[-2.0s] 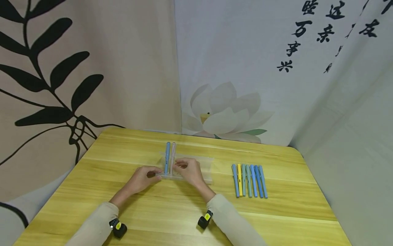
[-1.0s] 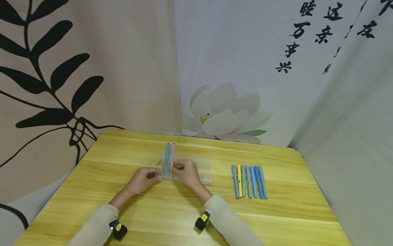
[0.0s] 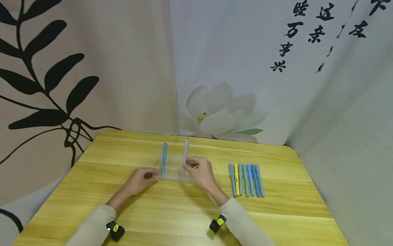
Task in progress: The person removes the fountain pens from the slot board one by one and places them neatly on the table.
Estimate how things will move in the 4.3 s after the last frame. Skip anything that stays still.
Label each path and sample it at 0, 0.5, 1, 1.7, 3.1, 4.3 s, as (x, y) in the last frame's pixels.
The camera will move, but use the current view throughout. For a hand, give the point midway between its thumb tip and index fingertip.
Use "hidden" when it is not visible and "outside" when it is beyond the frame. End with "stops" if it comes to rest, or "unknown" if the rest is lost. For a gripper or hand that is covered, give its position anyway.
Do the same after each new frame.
pale pink fountain pen: (185, 156) (202, 159) (221, 161) (247, 165) (267, 179) (264, 180)
right hand: (180, 163) (196, 164) (216, 166) (242, 170) (265, 182) (263, 184)

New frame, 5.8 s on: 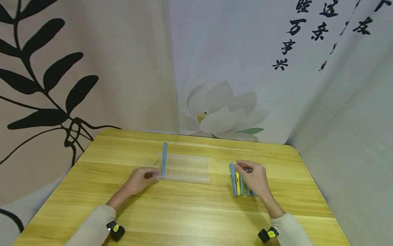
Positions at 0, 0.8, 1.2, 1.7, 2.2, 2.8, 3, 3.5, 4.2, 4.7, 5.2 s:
blue fountain pen: (165, 159) (165, 159) (165, 159) (165, 159) (165, 159) (165, 159) (165, 159) (166, 157) (175, 155) (185, 156) (197, 157)
right hand: (232, 164) (198, 163) (182, 165) (170, 163) (163, 163) (160, 165) (161, 165) (162, 161) (171, 160) (181, 160) (192, 162)

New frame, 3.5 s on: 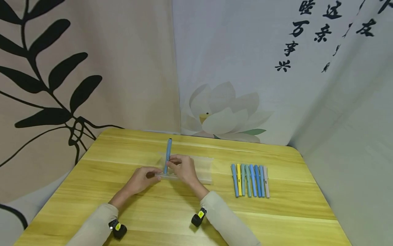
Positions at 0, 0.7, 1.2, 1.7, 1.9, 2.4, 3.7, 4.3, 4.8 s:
blue fountain pen: (168, 156) (177, 155) (187, 156) (199, 157) (203, 158) (219, 161) (260, 168) (272, 171) (276, 177)
right hand: (164, 160) (173, 159) (183, 160) (194, 162) (199, 163) (215, 166) (255, 172) (268, 175) (272, 181)

